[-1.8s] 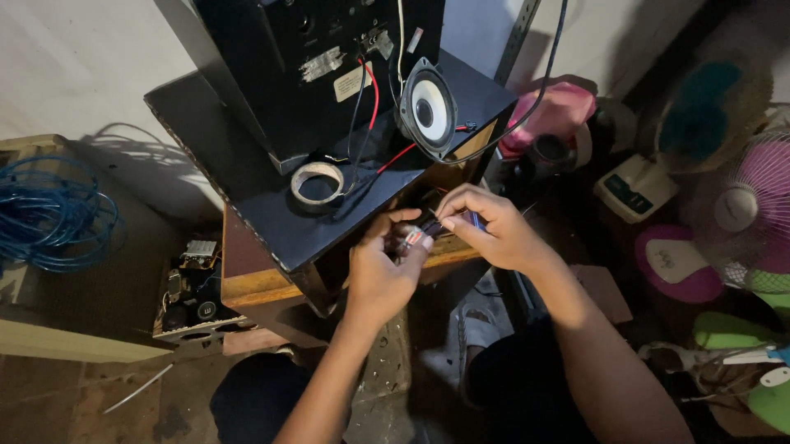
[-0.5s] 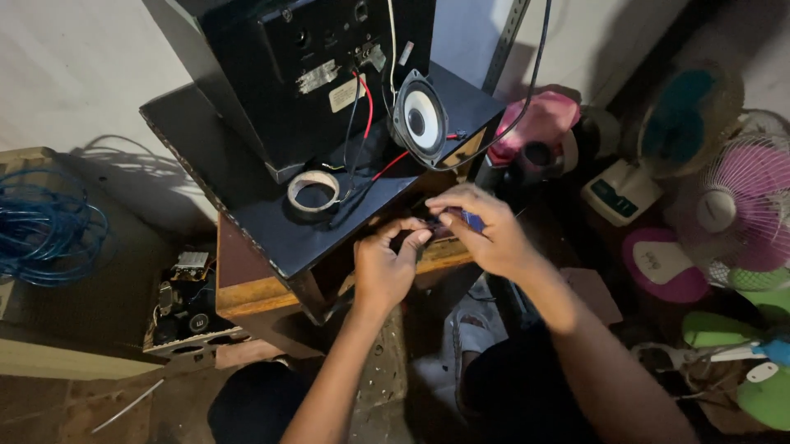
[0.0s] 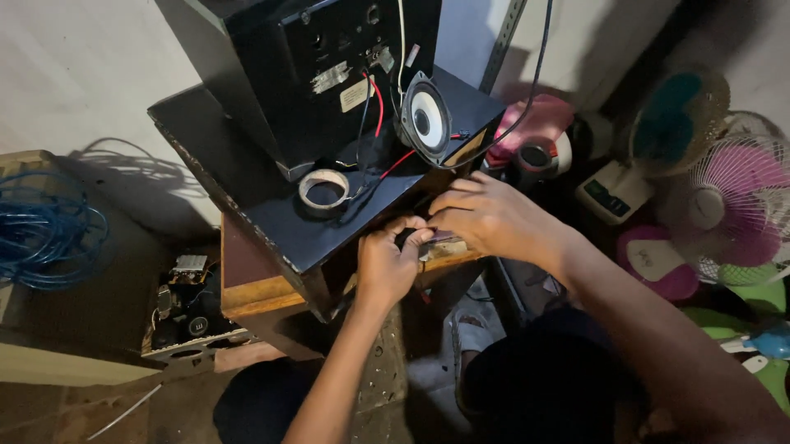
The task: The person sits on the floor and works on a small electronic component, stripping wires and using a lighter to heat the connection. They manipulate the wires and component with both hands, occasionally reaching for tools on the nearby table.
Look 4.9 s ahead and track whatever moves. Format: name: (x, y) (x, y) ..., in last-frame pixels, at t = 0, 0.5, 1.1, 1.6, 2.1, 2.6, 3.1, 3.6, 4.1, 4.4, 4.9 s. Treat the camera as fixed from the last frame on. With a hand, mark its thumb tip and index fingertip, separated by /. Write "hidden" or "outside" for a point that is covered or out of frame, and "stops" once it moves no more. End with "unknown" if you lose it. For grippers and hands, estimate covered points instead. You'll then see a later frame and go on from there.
small black electronic component with wires: (409, 236) (405, 239) (408, 243) (406, 242) (410, 243) (404, 243) (408, 243) (413, 246) (428, 233) stops
blue-purple lighter: (472, 228) (472, 228) (472, 228) (472, 228) (472, 228) (472, 228) (472, 228) (478, 211) (511, 220) (494, 230) (474, 233)
left hand: (429, 231)/(424, 228) (429, 233)/(429, 225) (430, 239)/(431, 235) (422, 237)/(425, 232) (430, 237)/(431, 235) (426, 237)/(428, 231) (432, 238)/(432, 236) (437, 243)/(435, 241) (452, 232)/(454, 229) (446, 226)/(447, 227) (449, 231)/(446, 227)
right hand: (438, 222)/(439, 229) (437, 229)/(448, 226) (445, 225)/(436, 220) (440, 233)/(448, 221) (444, 221)/(452, 229) (437, 227)/(441, 227) (468, 192)/(467, 197) (472, 221)/(483, 204) (497, 199)/(491, 195) (481, 207)/(476, 230) (477, 216)/(476, 246)

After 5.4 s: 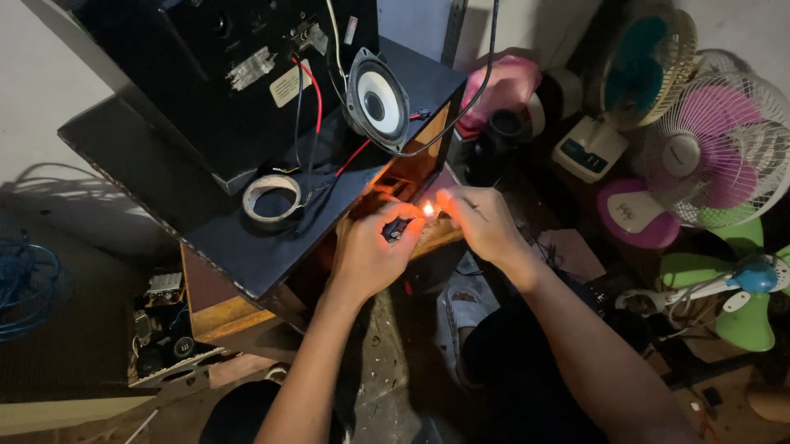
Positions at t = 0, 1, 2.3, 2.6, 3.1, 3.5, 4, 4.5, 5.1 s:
blue-purple lighter: (444, 216) (478, 194) (442, 219) (440, 221) (470, 196) (456, 226) (493, 198) (474, 236) (438, 241)
left hand: (414, 226)/(413, 224) (422, 231)/(424, 228) (420, 218)/(416, 208) (420, 226)/(414, 217) stops
right hand: (450, 200)/(456, 226) (458, 196)/(453, 187) (444, 203)/(442, 227) (448, 201)/(441, 227) (446, 197)/(445, 198) (429, 217)/(423, 209) (468, 186)/(465, 183) (448, 226)/(444, 223) (431, 225)/(431, 221)

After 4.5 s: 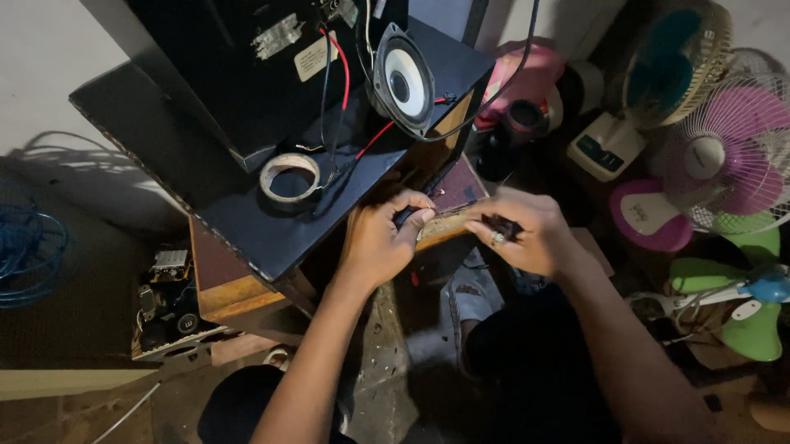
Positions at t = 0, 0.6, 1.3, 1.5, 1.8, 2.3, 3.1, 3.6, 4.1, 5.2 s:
blue-purple lighter: (501, 229) (467, 231) (473, 239) (464, 245) (458, 239) (473, 225) (470, 187) (463, 244) (479, 219) (467, 242)
right hand: (468, 218)/(463, 215) (449, 216)/(450, 212) (449, 224)/(443, 204) (450, 221)/(444, 211) (437, 220)/(441, 217) (443, 219)/(443, 203) (439, 208)/(463, 219) (447, 220)/(454, 220) (451, 208)/(452, 196) (455, 222)/(458, 216)

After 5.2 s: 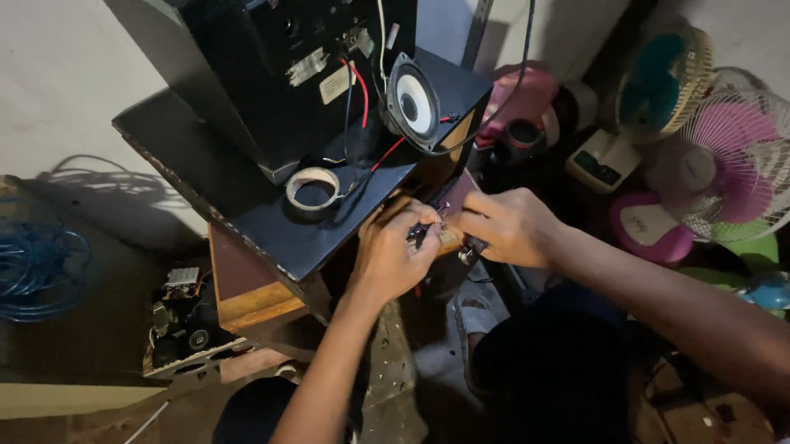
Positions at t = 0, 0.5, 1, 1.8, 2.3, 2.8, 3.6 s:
blue-purple lighter: (470, 250) (470, 207) (473, 250) (473, 249) (489, 188) (483, 199) hidden
left hand: (438, 227)/(428, 228) (441, 227)/(436, 224) (436, 222)/(433, 224) (440, 225)/(435, 222) (437, 222)/(435, 223) (435, 222)/(435, 224) (419, 212)/(423, 205)
right hand: (459, 232)/(461, 227) (438, 227)/(449, 232) (457, 226)/(454, 218) (462, 226)/(457, 217) (463, 211)/(469, 213) (478, 181)/(481, 185) (434, 223)/(431, 211)

